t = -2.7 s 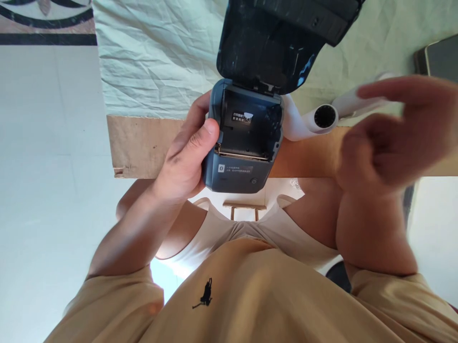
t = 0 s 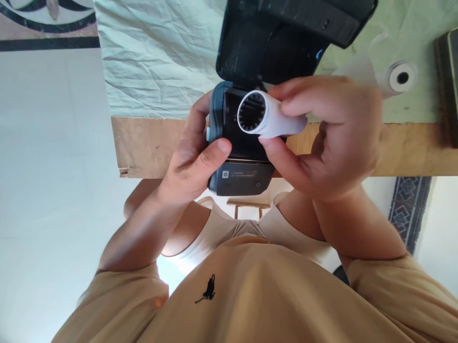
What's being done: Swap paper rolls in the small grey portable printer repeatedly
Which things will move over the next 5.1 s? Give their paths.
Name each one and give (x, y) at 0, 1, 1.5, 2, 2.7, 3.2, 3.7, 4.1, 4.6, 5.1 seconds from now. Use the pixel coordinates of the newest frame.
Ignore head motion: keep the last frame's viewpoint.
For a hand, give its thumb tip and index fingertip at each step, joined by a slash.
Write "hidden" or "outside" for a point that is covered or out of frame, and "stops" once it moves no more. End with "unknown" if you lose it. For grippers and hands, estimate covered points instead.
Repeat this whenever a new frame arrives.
small grey portable printer: (242, 138) (238, 135) (245, 132) (247, 136) (246, 140) (247, 137) (243, 127) (241, 128) (247, 127) (249, 134)
thin paper roll with wide black core: hidden (243, 138) (249, 137) hidden hidden hidden hidden hidden hidden (257, 127)
left hand: (212, 157)/(227, 96) (211, 157)/(229, 96) (227, 97)/(227, 45) (229, 180)/(229, 106) (209, 157)/(222, 68) (208, 145)/(228, 100) (192, 112)/(231, 120) (180, 105)/(220, 118) (215, 122)/(240, 112) (214, 135)/(251, 127)

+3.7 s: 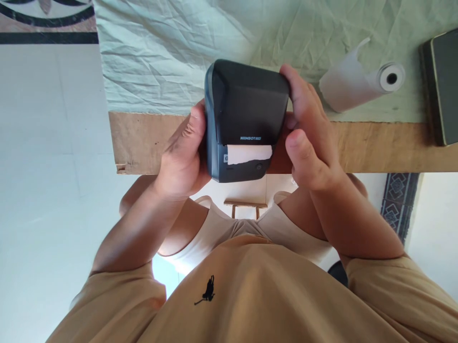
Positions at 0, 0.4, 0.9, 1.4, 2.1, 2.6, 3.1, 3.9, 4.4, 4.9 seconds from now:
small grey portable printer: (245, 120) (242, 121) (248, 119) (250, 127) (252, 130) (246, 121) stops
thin paper roll with wide black core: hidden hidden hidden (258, 121) (261, 139) (393, 94) (340, 127) (306, 112) stops
thick paper roll with narrow core: (375, 83) (375, 83) (375, 83) (375, 83) (375, 83) (375, 83) (375, 83) (375, 83) (363, 89) (355, 92)
left hand: (195, 104)/(232, 114) (181, 98)/(221, 112) (217, 114)/(241, 106) (216, 127)/(252, 121) (232, 131)/(255, 128) (212, 110)/(246, 113) (207, 112)/(238, 110) (211, 112)/(240, 107) (202, 127)/(238, 104) (203, 122)/(238, 105)
right hand: (289, 142)/(274, 68) (267, 162)/(272, 64) (283, 146)/(303, 74) (286, 108)/(282, 113) (261, 148)/(264, 139) (426, 90)/(340, 52) (288, 143)/(305, 133) unknown

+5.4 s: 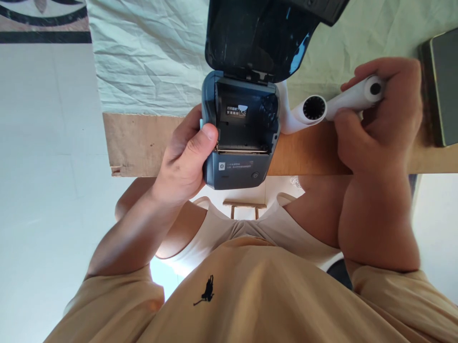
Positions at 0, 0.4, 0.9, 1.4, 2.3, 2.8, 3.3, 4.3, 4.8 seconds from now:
small grey portable printer: (240, 122) (240, 122) (241, 123) (239, 124) (237, 128) (239, 128) (241, 133) (234, 131) (235, 130)
thick paper roll with narrow core: (356, 97) (356, 96) (318, 107) (264, 122) (241, 131) (242, 134) hidden hidden hidden
left hand: (199, 129)/(234, 108) (199, 126)/(235, 110) (192, 125)/(234, 108) (201, 131)/(238, 112) (204, 131)/(237, 119) (225, 189)/(215, 84) (232, 181)/(222, 86) (218, 159)/(224, 114) (220, 154)/(220, 112)

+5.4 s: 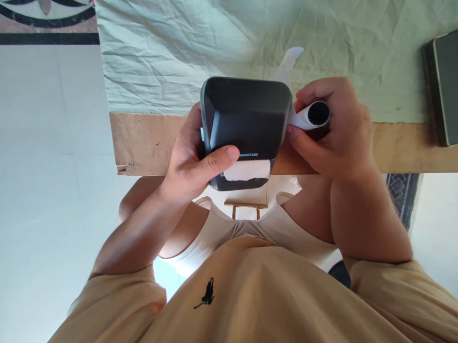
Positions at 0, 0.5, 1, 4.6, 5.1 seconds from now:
small grey portable printer: (244, 131) (244, 132) (244, 132) (261, 130) (262, 130)
thin paper roll with wide black core: (309, 116) (359, 75) (346, 82) (337, 89) (337, 89)
left hand: (227, 160)/(230, 113) (226, 162)/(232, 114) (227, 161)/(231, 113) (234, 125)/(260, 105) (239, 124)/(262, 105)
right hand: (289, 133)/(296, 105) (334, 111)/(350, 46) (335, 108)/(343, 57) unknown

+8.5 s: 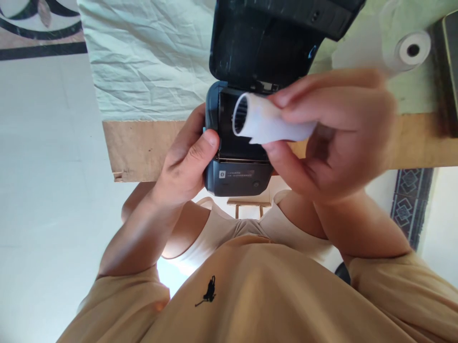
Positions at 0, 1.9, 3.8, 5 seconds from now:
thin paper roll with wide black core: (272, 119) hidden (245, 129) (347, 90)
left hand: (211, 135)/(239, 106) (235, 168)/(211, 83) (205, 124)/(237, 115) (189, 131)/(232, 110)
right hand: (266, 128)/(251, 113) (271, 154)/(267, 86) (308, 120)/(335, 102) (309, 104)/(310, 102)

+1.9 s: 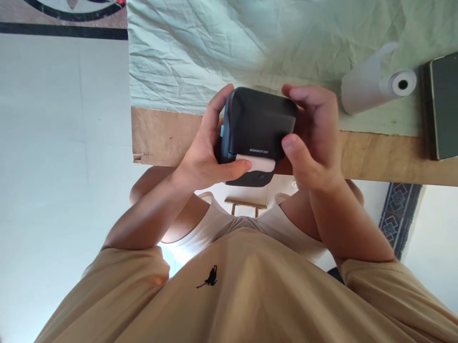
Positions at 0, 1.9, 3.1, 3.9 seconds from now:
small grey portable printer: (256, 135) (261, 126) (255, 126) (255, 128)
thin paper roll with wide black core: hidden (266, 128) (347, 108) (311, 103)
left hand: (250, 160)/(240, 88) (237, 120)/(257, 117) (219, 124)/(253, 112) (218, 127)/(252, 111)
right hand: (282, 151)/(286, 97) (316, 127)/(337, 116) (316, 116)/(318, 114) (379, 101)/(417, 45)

